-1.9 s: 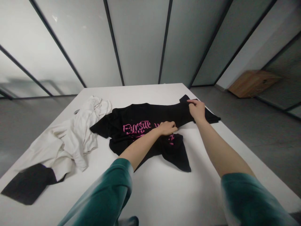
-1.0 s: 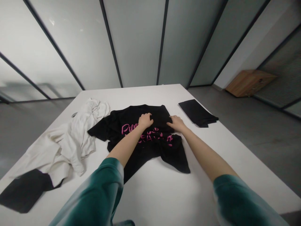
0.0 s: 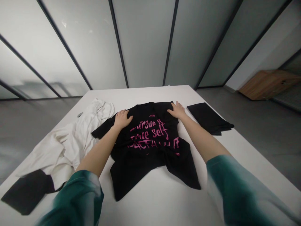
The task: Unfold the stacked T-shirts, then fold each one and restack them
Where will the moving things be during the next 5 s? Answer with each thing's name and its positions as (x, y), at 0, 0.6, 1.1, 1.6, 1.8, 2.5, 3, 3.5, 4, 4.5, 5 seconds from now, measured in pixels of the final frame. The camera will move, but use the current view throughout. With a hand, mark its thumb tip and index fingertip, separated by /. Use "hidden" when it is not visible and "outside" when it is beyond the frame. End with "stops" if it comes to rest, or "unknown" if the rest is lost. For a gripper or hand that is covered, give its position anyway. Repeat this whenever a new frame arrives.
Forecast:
left hand: (132, 116)/(128, 112) (134, 132)/(132, 127) (134, 132)/(133, 127) (134, 132)/(132, 127) (134, 132)/(133, 127) (134, 132)/(133, 128) (134, 132)/(133, 128) (106, 126)/(103, 125) (97, 115)/(91, 114) (91, 110)/(90, 111) (98, 103)/(91, 104)
right hand: (167, 111)/(171, 104) (172, 129)/(174, 132) (179, 133)/(181, 133) (180, 127)/(180, 128) (188, 128)/(187, 124) (173, 126)/(174, 124) (172, 128)/(172, 123) stops

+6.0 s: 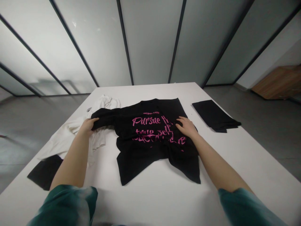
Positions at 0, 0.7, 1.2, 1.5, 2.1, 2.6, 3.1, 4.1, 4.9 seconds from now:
right hand: (176, 124)/(175, 120) (176, 124)/(175, 120) (176, 124)/(175, 120) (176, 124)/(175, 120) (176, 124)/(175, 120) (180, 118)/(178, 117) unknown

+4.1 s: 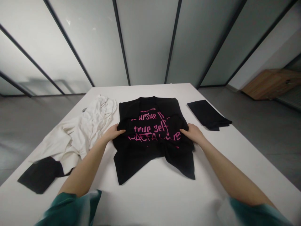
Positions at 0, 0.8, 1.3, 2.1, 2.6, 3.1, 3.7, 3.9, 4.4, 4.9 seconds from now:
black T-shirt with pink lettering: (151, 129) (152, 131) (151, 126) (151, 125) (151, 122) (151, 124) (152, 127) (152, 125) (150, 121) (151, 122)
left hand: (125, 130)/(123, 128) (124, 134)/(121, 134) (127, 130)/(123, 124) (112, 150)/(115, 148) (123, 115)/(119, 111) (122, 129)/(122, 126) (120, 116)/(118, 119) (111, 105)/(110, 111) (122, 118)/(117, 114) (120, 133)/(116, 133)
right hand: (180, 129)/(184, 128) (180, 134)/(182, 135) (175, 132)/(177, 130) (200, 140)/(196, 139) (179, 114)/(181, 109) (180, 127)/(179, 124) (187, 114)/(186, 117) (196, 104)/(193, 108) (175, 114)/(179, 110) (186, 126)/(190, 128)

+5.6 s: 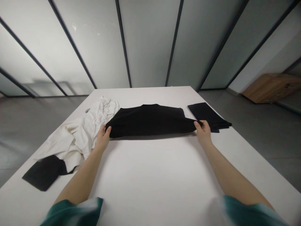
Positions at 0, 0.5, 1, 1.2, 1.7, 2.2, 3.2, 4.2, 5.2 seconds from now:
black T-shirt with pink lettering: (152, 122) (152, 125) (151, 132) (152, 132) (152, 132) (151, 130) (152, 130) (149, 128) (164, 105)
left hand: (111, 126)/(111, 127) (112, 131)/(113, 132) (115, 127)/(112, 125) (120, 118)/(119, 114) (117, 112)/(117, 112) (124, 118)/(118, 111) (134, 125)/(131, 118) (151, 112)/(149, 110) (140, 73)/(140, 76)
right hand: (195, 122)/(197, 123) (191, 128)/(195, 129) (194, 126)/(196, 127) (184, 118)/(184, 118) (184, 110)/(185, 113) (177, 115)/(180, 111) (182, 124)/(181, 122) (148, 157)/(148, 148) (218, 84)/(212, 86)

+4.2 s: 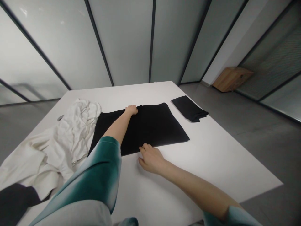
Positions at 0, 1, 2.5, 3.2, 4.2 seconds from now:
black T-shirt with pink lettering: (138, 127) (149, 103) (144, 120) (140, 128) (141, 129)
left hand: (137, 110)/(135, 109) (119, 70)/(119, 73) (126, 136)/(121, 122) (120, 120)/(114, 118) (122, 122)/(119, 117)
right hand: (139, 159)/(139, 149) (195, 78)/(191, 80) (163, 122)/(160, 119) (159, 123)/(157, 120) (153, 113)/(151, 113)

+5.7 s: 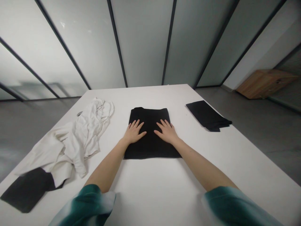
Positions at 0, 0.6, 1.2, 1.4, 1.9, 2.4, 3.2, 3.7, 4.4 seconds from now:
black T-shirt with pink lettering: (150, 132) (150, 132) (151, 132) (151, 131) (152, 130) (152, 98) (152, 128) stops
left hand: (146, 132)/(143, 123) (146, 132)/(143, 123) (134, 123)/(128, 123) (137, 126)/(132, 126) (134, 120)/(129, 114) (129, 92)/(131, 89) (136, 123)/(133, 121) (133, 118)/(131, 117) (146, 129)/(144, 121)

